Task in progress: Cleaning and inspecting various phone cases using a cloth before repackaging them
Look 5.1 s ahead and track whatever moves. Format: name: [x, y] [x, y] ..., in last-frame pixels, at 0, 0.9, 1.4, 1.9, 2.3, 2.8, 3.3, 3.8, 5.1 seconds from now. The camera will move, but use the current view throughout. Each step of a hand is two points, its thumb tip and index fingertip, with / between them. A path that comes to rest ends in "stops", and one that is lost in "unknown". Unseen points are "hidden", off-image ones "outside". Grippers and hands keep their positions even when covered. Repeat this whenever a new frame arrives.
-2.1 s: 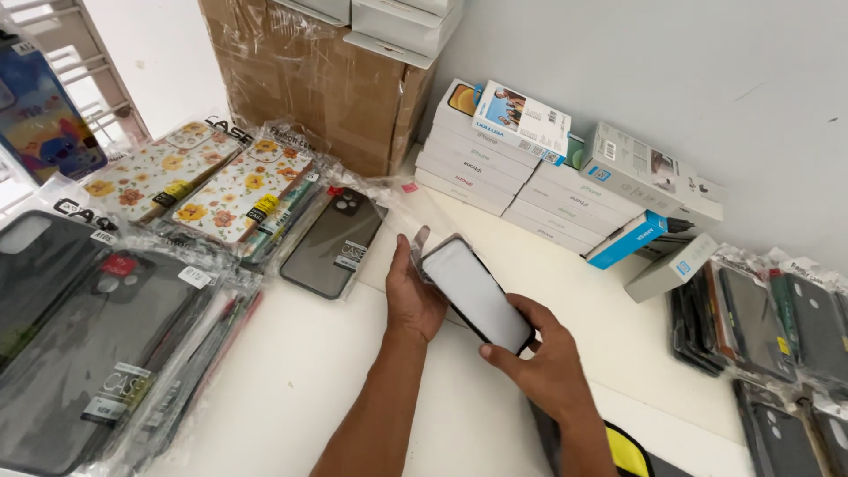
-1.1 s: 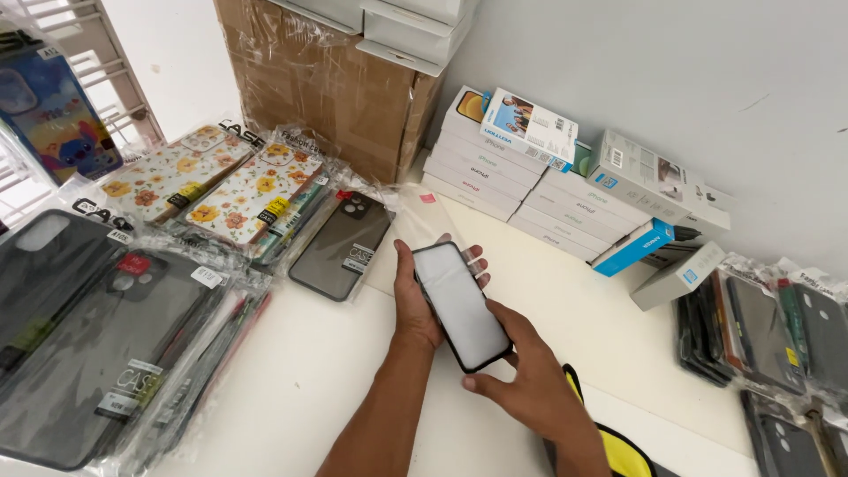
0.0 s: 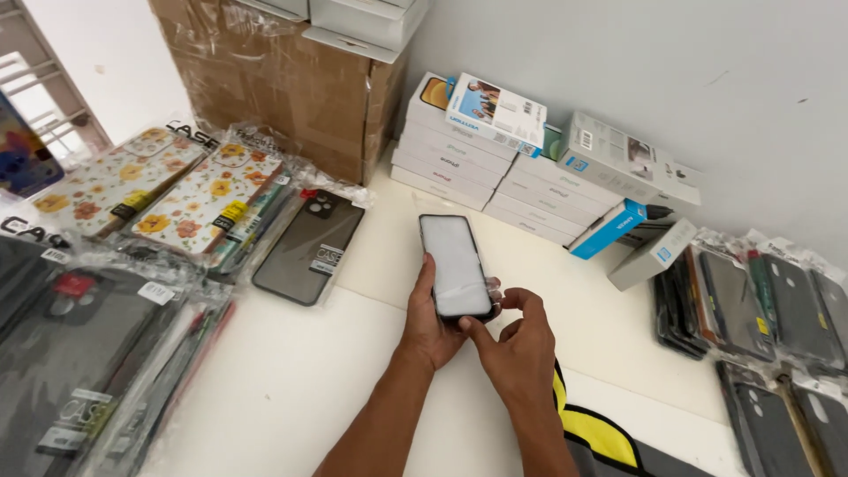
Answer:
black phone case with white inner lining: [456, 266] [489, 260] [486, 260] [488, 263] [479, 258] [490, 265] [481, 270] [482, 278] [494, 275]
clear plastic sleeve with red sticker: [453, 265] [488, 268] [485, 269] [485, 270] [478, 265] [490, 266] [481, 269] [482, 276] [494, 272]
left hand: [426, 252]/[484, 267] [496, 307]/[468, 262] [487, 308]/[464, 258] [484, 308]/[481, 280] [466, 295]/[466, 276] [457, 272]/[461, 257] [470, 300]/[468, 305] [468, 295]/[466, 303] [477, 306]/[459, 279]
right hand: [467, 324]/[501, 300] [517, 310]/[518, 295] [508, 314]/[513, 293] [507, 316]/[505, 306] [504, 325]/[514, 285] [520, 307]/[515, 306] [505, 313]/[508, 306] [509, 311]/[505, 304] [521, 309]/[519, 306]

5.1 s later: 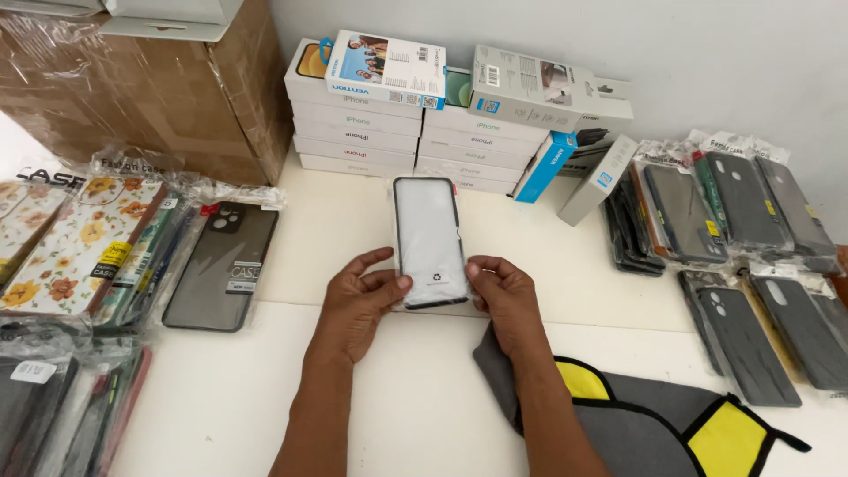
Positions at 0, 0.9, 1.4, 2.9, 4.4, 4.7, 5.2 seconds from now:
black phone case with white inner lining: [431, 242] [444, 240] [425, 320] [430, 349] [427, 307] [431, 320] [426, 334]
clear plastic sleeve with red sticker: [431, 238] [444, 233] [424, 329] [429, 358] [427, 308] [431, 322] [426, 335]
left hand: [414, 281]/[395, 256] [421, 294]/[416, 278] [388, 265]/[391, 249] [433, 275]/[432, 291] [414, 258]/[430, 262] [420, 272]/[407, 304] [428, 278]/[399, 309]
right hand: [469, 269]/[468, 266] [475, 266]/[467, 279] [465, 279]/[472, 254] [444, 271]/[448, 297] [453, 255]/[473, 292] [461, 265]/[449, 257] [448, 277]/[440, 276]

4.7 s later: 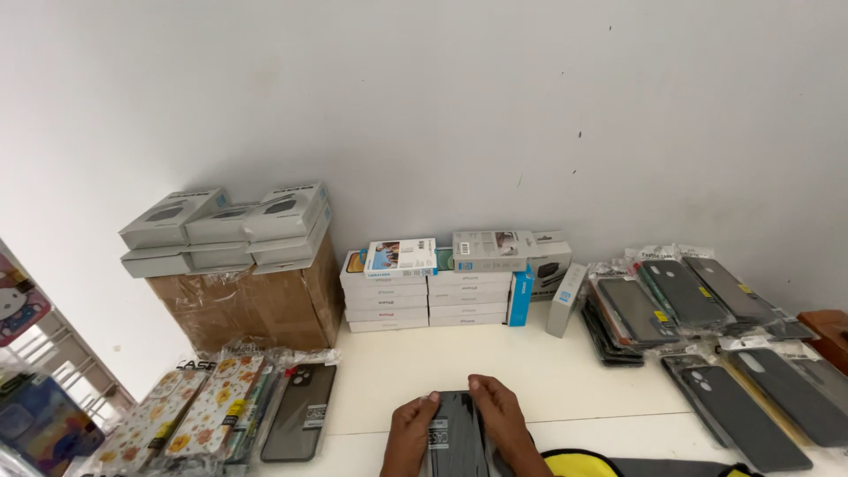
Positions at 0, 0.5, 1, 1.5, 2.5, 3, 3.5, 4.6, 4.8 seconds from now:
left hand: [439, 393]/[433, 420] [445, 396]/[427, 424] [452, 393]/[432, 419] [447, 386]/[439, 407] stops
right hand: [471, 384]/[464, 381] [463, 396]/[459, 399] [459, 395]/[482, 421] [451, 387]/[480, 411] stops

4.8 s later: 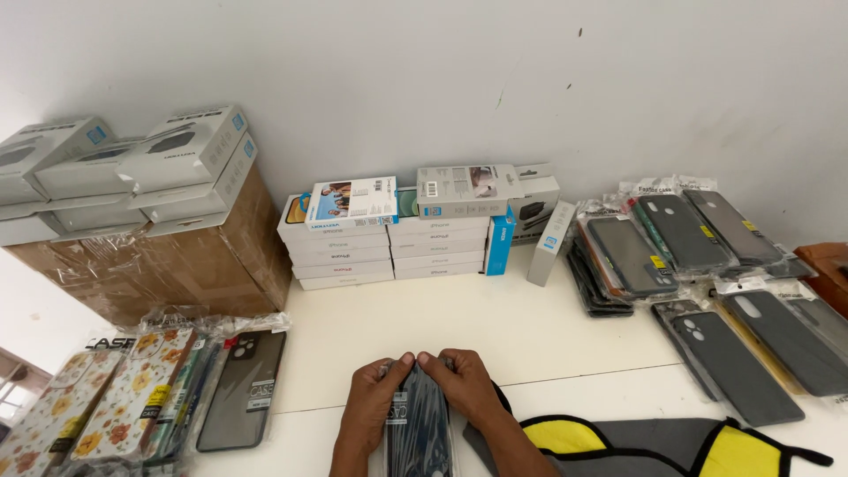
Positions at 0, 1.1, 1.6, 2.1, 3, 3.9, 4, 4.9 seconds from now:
black phone case with white inner lining: [419, 421] [422, 417] [422, 409] [429, 411] [435, 412] [463, 305] [438, 314] [416, 328]
clear plastic sleeve with red sticker: [419, 424] [422, 421] [423, 415] [430, 419] [436, 422] [457, 303] [435, 311] [414, 322]
left hand: [413, 355]/[404, 379] [401, 351]/[417, 374] [395, 347]/[400, 373] [399, 348]/[416, 365] [406, 352]/[399, 377] [337, 344]/[371, 331] [341, 345]/[382, 331] [429, 375]/[415, 339]
right hand: [418, 354]/[447, 381] [433, 347]/[456, 375] [438, 343]/[437, 355] [436, 347]/[449, 373] [437, 347]/[452, 374] [482, 327]/[483, 325] [461, 340]/[466, 330] [438, 355]/[439, 347]

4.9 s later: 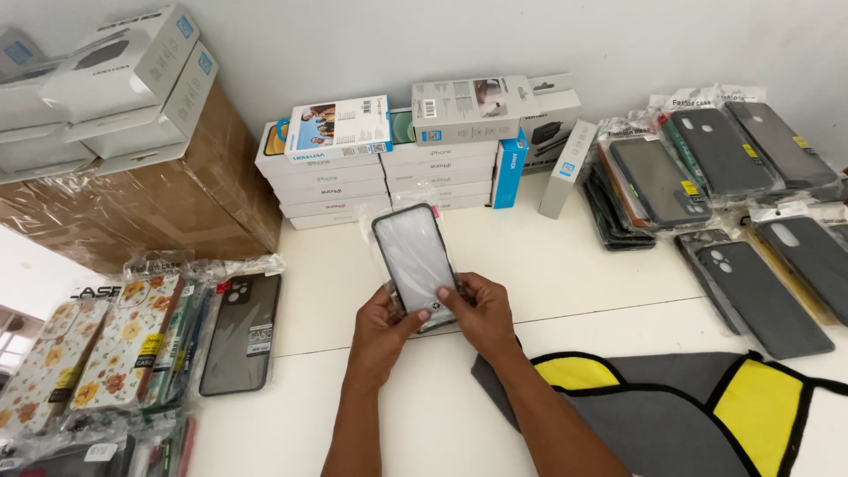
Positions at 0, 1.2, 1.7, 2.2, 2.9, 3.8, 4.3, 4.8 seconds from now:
black phone case with white inner lining: [416, 265] [419, 269] [419, 277] [419, 284] [410, 313] [404, 345] [406, 346] [414, 338]
clear plastic sleeve with red sticker: [413, 258] [417, 265] [418, 273] [418, 280] [410, 308] [403, 342] [407, 342] [416, 333]
gray and yellow cleaning cloth: [656, 408] [656, 408] [656, 408] [644, 425] [652, 426] [566, 360] [595, 362] [629, 370]
left hand: [431, 314]/[416, 277] [413, 299]/[404, 271] [410, 302]/[392, 279] [423, 308]/[416, 297] [441, 368]/[431, 352] [467, 452]/[419, 384] [471, 451]/[421, 384] [447, 392]/[421, 373]
right hand: [441, 293]/[441, 284] [460, 274]/[442, 288] [460, 268]/[460, 251] [470, 384]/[473, 335] [500, 380]/[490, 362] [430, 288]/[418, 287] [464, 287]/[445, 284] [514, 281]/[509, 268]

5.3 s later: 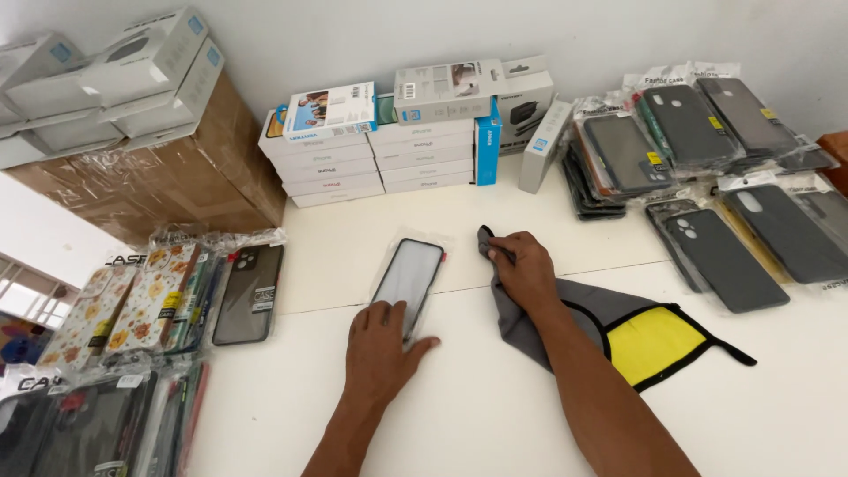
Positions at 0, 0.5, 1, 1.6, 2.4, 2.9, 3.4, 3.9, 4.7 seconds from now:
black phone case with white inner lining: [404, 288] [415, 289] [432, 306] [427, 307] [418, 296] [450, 271] [437, 255] [434, 246] [426, 247]
clear plastic sleeve with red sticker: [405, 284] [418, 283] [434, 302] [427, 303] [420, 291] [452, 268] [439, 251] [433, 239] [425, 242]
gray and yellow cleaning cloth: [604, 325] [605, 325] [602, 324] [580, 331] [615, 336] [605, 336] stops
left hand: [434, 340]/[403, 307] [370, 302]/[376, 283] [448, 384]/[424, 334] [463, 406]/[431, 340] [449, 347]/[404, 308] [450, 317]/[421, 261] [444, 301]/[404, 261] [410, 297]/[390, 267] [413, 298]/[402, 274]
right hand: [493, 250]/[490, 239] [494, 251]/[488, 239] [490, 247]/[485, 234] [451, 268]/[452, 262] [483, 251]/[488, 244] [466, 257]/[491, 232] [439, 283]/[456, 259] [450, 275]/[452, 241] [426, 298]/[459, 235]

